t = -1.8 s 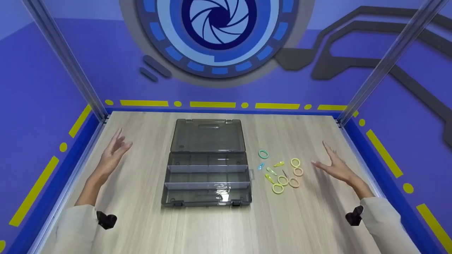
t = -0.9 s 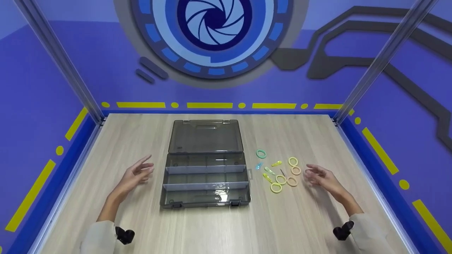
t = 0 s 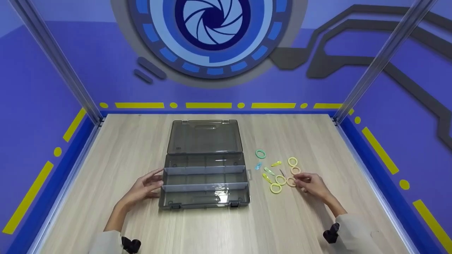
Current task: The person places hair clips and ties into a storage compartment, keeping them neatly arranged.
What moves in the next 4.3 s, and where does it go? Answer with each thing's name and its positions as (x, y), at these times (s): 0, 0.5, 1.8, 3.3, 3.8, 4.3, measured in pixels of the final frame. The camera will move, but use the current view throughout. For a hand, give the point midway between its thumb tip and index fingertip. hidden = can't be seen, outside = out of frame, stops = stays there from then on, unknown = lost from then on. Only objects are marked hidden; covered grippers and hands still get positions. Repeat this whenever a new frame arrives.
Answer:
peach hair tie: (292, 182) (292, 183) (285, 175) (238, 169) (220, 169) (204, 169)
right hand: (297, 181) (296, 182) (291, 174) (244, 170) (227, 170) (210, 170)

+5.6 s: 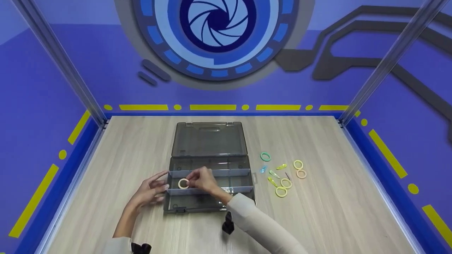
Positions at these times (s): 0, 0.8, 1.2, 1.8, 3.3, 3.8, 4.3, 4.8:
right hand: (191, 184) (187, 185) (196, 180) (225, 173) (296, 193) (298, 196) (292, 195) (286, 192)

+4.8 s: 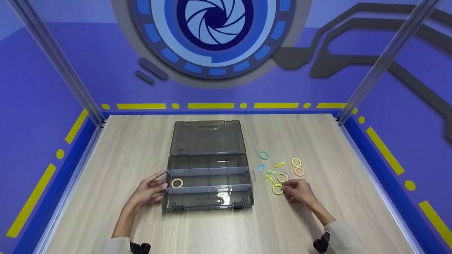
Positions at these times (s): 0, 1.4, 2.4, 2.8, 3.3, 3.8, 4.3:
yellow hair tie: (278, 189) (278, 188) (262, 178) (247, 174) (231, 171) (220, 171) (210, 175)
right hand: (284, 189) (283, 186) (268, 178) (254, 173) (238, 171) (226, 172) (216, 175)

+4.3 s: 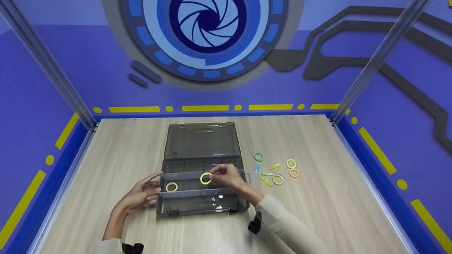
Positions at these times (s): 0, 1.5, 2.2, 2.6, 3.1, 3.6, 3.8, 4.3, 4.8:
yellow hair tie: (206, 179) (185, 187) stops
right hand: (212, 178) (194, 187) (201, 182) (219, 176) (253, 173) (280, 172) (290, 171) (303, 175) (299, 173)

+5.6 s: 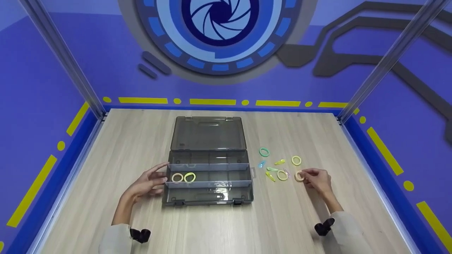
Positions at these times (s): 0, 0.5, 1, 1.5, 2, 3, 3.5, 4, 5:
peach hair tie: (299, 176) (297, 175) (288, 172) (276, 172) (262, 169) (236, 171) (221, 174) (213, 174) (203, 178)
right hand: (303, 174) (302, 175) (293, 172) (281, 172) (268, 168) (243, 171) (228, 173) (218, 175) (210, 177)

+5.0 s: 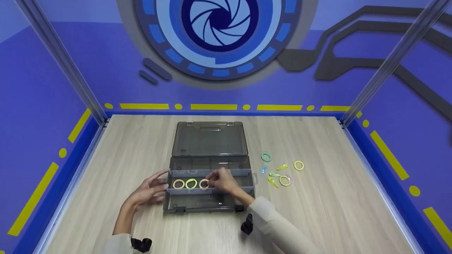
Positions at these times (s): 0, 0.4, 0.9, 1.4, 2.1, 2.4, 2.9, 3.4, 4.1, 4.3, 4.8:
right hand: (211, 183) (212, 184) (214, 181) (231, 174) (255, 168) (269, 170) (284, 175) (291, 180) (290, 184) stops

